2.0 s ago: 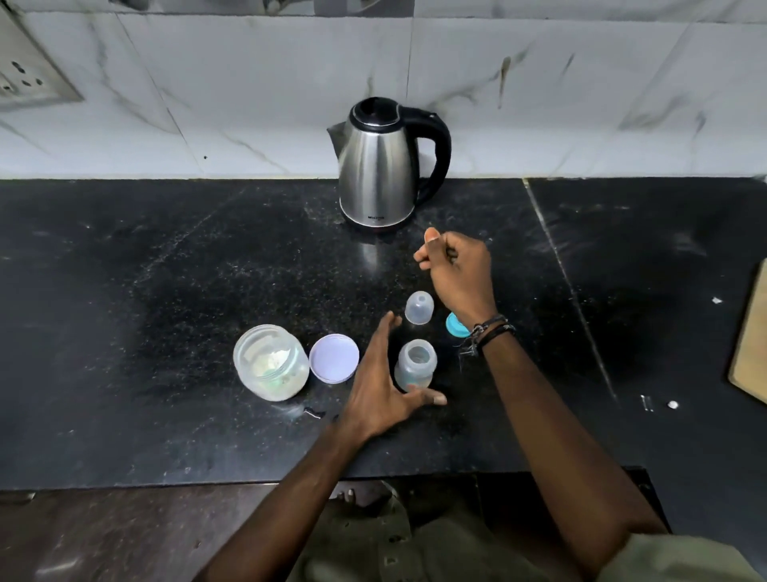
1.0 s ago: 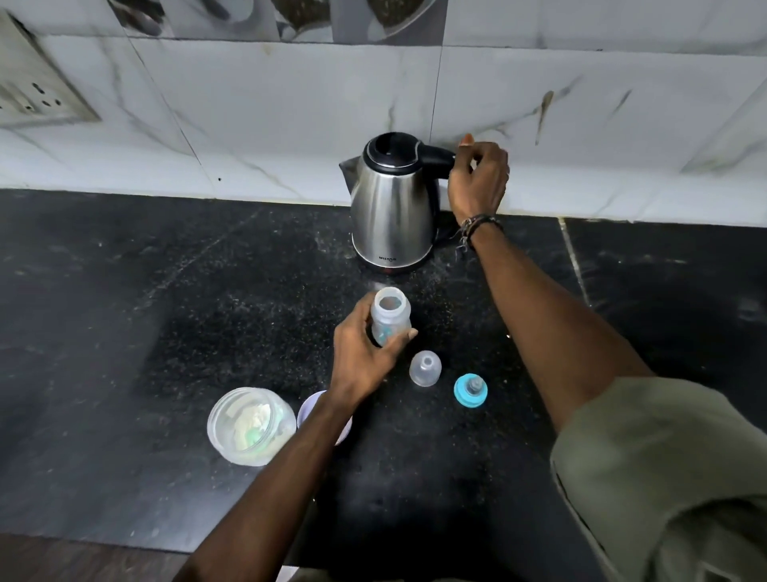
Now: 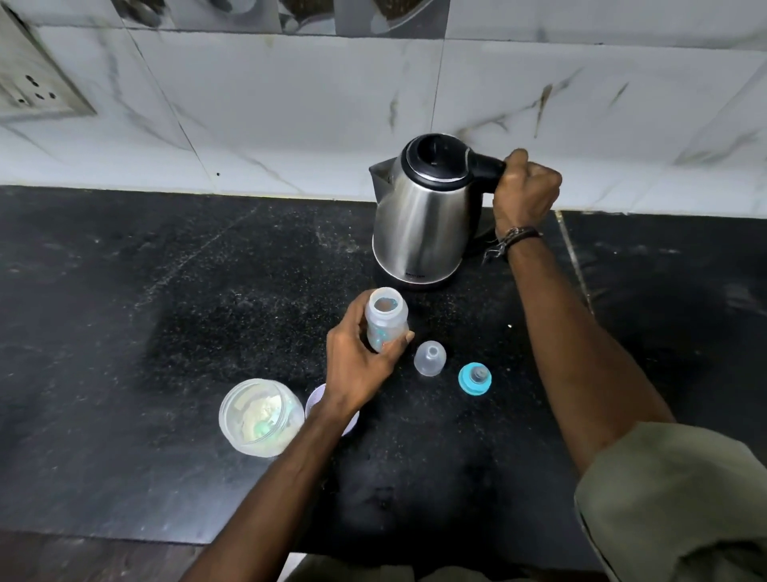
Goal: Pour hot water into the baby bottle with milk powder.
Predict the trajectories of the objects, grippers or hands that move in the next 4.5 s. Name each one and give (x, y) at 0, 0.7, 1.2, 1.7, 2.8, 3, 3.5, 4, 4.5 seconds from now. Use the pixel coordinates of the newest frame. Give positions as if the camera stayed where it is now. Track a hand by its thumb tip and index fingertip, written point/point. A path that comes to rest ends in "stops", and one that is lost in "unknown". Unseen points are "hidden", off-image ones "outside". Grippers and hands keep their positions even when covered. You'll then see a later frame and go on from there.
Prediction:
steel electric kettle: (427, 214) (527, 336) (537, 438) (530, 453) (520, 431) (515, 425) (510, 431) (513, 429) (505, 425)
clear baby bottle: (386, 319) (406, 435) (380, 469) (377, 476) (382, 453) stops
left hand: (408, 334)/(383, 294) (431, 452)/(419, 409) (409, 489)/(395, 435) (405, 499)/(390, 441) (389, 462)/(381, 401) (384, 459)/(388, 403) (387, 454)/(393, 403) (387, 456)/(394, 402) (386, 454)/(390, 407)
right hand: (511, 158)/(510, 190) (690, 211)/(663, 255) (686, 294)/(680, 333) (637, 287)/(666, 328) (586, 241)/(619, 285) (580, 232)/(609, 276) (558, 230)/(607, 287) (559, 224)/(612, 280) (545, 242)/(576, 274)

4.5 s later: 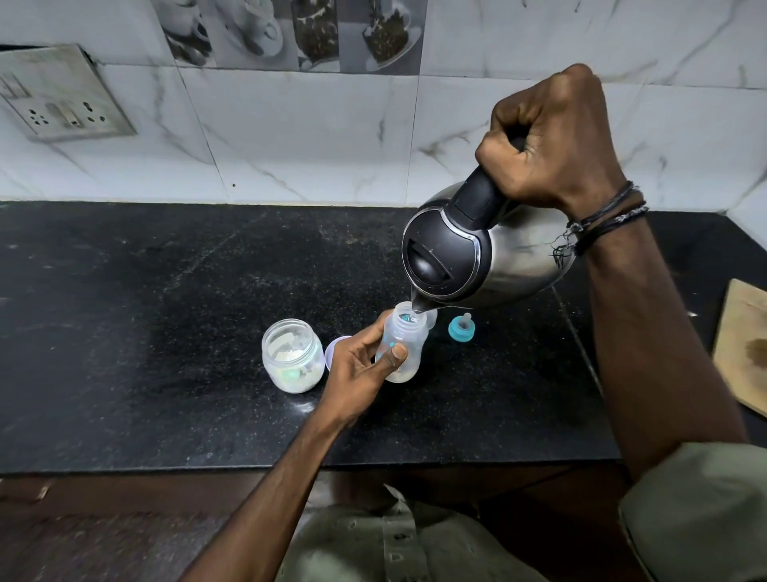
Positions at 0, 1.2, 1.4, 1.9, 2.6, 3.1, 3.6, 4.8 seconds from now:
left hand: (402, 348)/(404, 310) (404, 347)/(406, 310) (406, 346)/(407, 309) (406, 346)/(408, 310) (410, 340)/(409, 308) (412, 333)/(409, 303) stops
right hand: (494, 135)/(512, 154) (491, 133)/(505, 153) (492, 134)/(506, 152) (492, 133)/(507, 153) (494, 131)/(505, 149) (490, 126)/(502, 147) (487, 125)/(500, 145) (482, 121)/(497, 141)

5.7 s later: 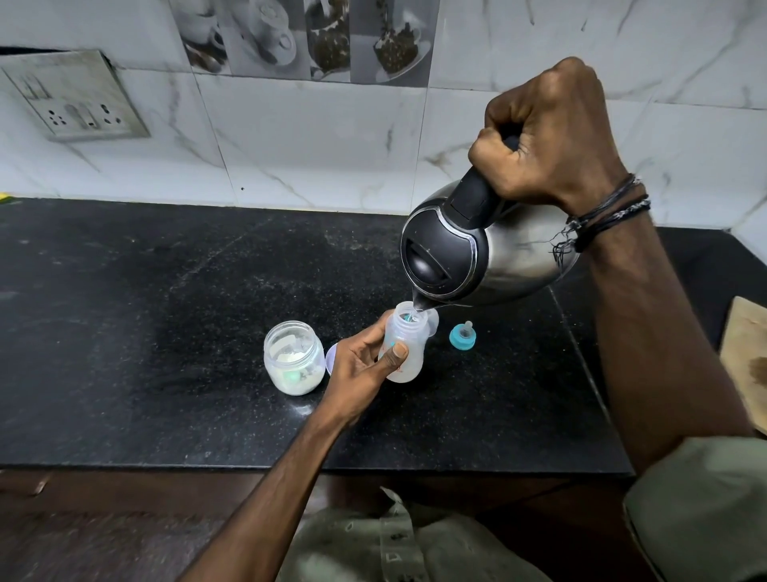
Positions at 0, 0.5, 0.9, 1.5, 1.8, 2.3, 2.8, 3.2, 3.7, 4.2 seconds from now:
steel electric kettle: (483, 247) (480, 246) (478, 246) (481, 244) (483, 245) (482, 245) (463, 225) (436, 204) (412, 193) (409, 195)
clear baby bottle: (405, 342) (403, 340) (401, 341) (401, 338) (401, 332) (404, 319) (404, 314) (406, 309) (401, 303) (399, 302)
left hand: (411, 338)/(410, 308) (409, 333)/(410, 302) (404, 340)/(410, 304) (407, 331)/(406, 301) (407, 327)/(400, 298) (404, 326)/(403, 292) (412, 326)/(399, 290) (413, 320)/(398, 289) (412, 312)/(391, 290) (406, 313)/(385, 293)
right hand: (485, 133)/(500, 151) (484, 133)/(499, 150) (483, 133)/(498, 148) (495, 131)/(513, 151) (507, 128)/(529, 155) (526, 145)/(554, 167) (522, 149)/(538, 175) (501, 144)/(505, 174) (473, 152)/(469, 175) (465, 159)/(461, 179)

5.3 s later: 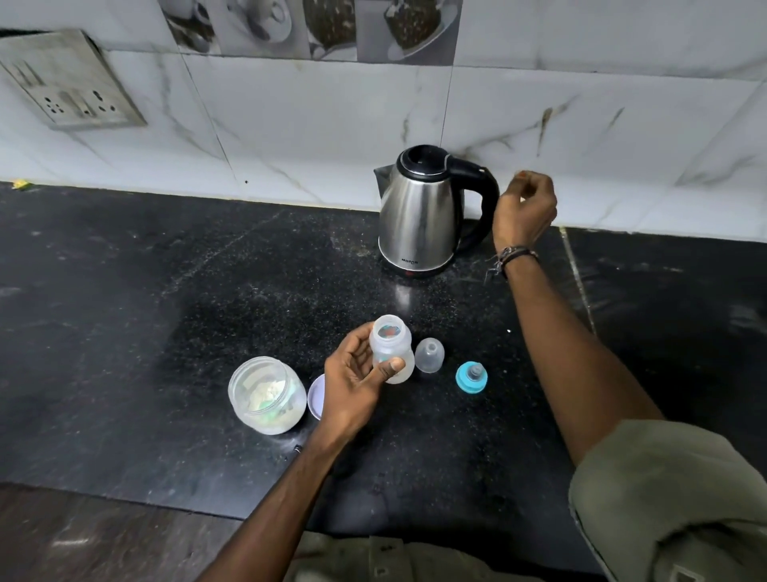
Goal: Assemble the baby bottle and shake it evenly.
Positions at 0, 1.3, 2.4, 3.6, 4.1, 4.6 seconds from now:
clear baby bottle: (392, 349) (397, 401) (395, 410) (389, 393) (397, 398) (396, 400)
blue bottle ring with nipple: (472, 377) (467, 356) (412, 390) (406, 375) (415, 379) (412, 377)
left hand: (398, 367)/(379, 332) (404, 422)/(388, 376) (412, 418)/(407, 372) (406, 404)/(403, 360) (408, 404)/(411, 361) (406, 405)/(412, 369)
right hand: (519, 183)/(514, 183) (454, 371)/(475, 332) (403, 413)/(404, 358) (417, 398)/(407, 333) (433, 397)/(415, 334) (413, 402)/(413, 336)

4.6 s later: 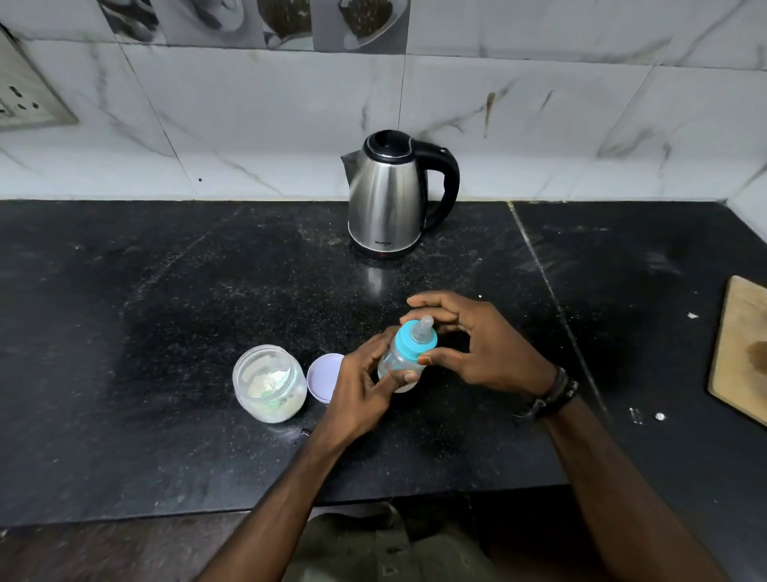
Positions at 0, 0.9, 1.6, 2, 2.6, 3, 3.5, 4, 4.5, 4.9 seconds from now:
clear baby bottle: (401, 362) (401, 358) (398, 354) (398, 357) (394, 356) (408, 367) (392, 351) (383, 352) stops
blue bottle ring with nipple: (416, 337) (413, 331) (408, 326) (408, 327) (404, 326) (415, 338) (398, 327) (387, 328) stops
left hand: (412, 365)/(412, 333) (411, 358)/(408, 322) (410, 355)/(406, 321) (410, 355)/(406, 320) (402, 353)/(401, 314) (412, 368)/(411, 329) (392, 357)/(393, 311) (395, 356)/(382, 316) (392, 360)/(373, 323) (394, 360)/(372, 324)
right hand: (421, 359)/(412, 300) (410, 356)/(421, 273) (397, 348)/(424, 271) (392, 352)/(416, 273) (378, 346)/(415, 295) (412, 359)/(398, 298) (384, 345)/(408, 285) (386, 332)/(405, 289) (412, 330)/(428, 302) (409, 333)/(419, 303)

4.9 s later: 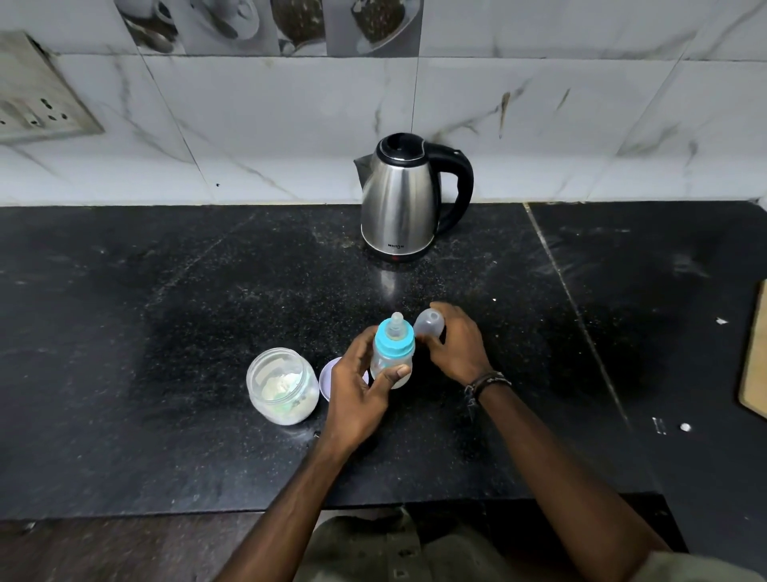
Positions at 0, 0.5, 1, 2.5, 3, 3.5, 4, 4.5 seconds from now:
clear baby bottle: (392, 359) (404, 360) (407, 357) (420, 361) (455, 339) (471, 322) (449, 339) (460, 314)
blue bottle ring with nipple: (394, 336) (407, 335) (410, 336) (432, 339) (477, 305) (501, 293) (466, 309) (486, 284)
clear dome bottle cap: (429, 325) (436, 290) (416, 320) (441, 321) (491, 293) (525, 278) (480, 289) (505, 267)
left hand: (406, 365)/(384, 328) (415, 362)/(403, 322) (418, 356)/(408, 319) (436, 380)/(415, 335) (428, 383)/(416, 352) (417, 387)/(414, 361) (411, 389)/(414, 371) (407, 383)/(407, 379)
right hand: (422, 337)/(432, 307) (431, 311)/(440, 261) (415, 337)/(406, 285) (413, 364)/(421, 333) (472, 315)/(444, 321) (466, 328)/(469, 308) (436, 345)/(448, 316) (449, 311)/(454, 302)

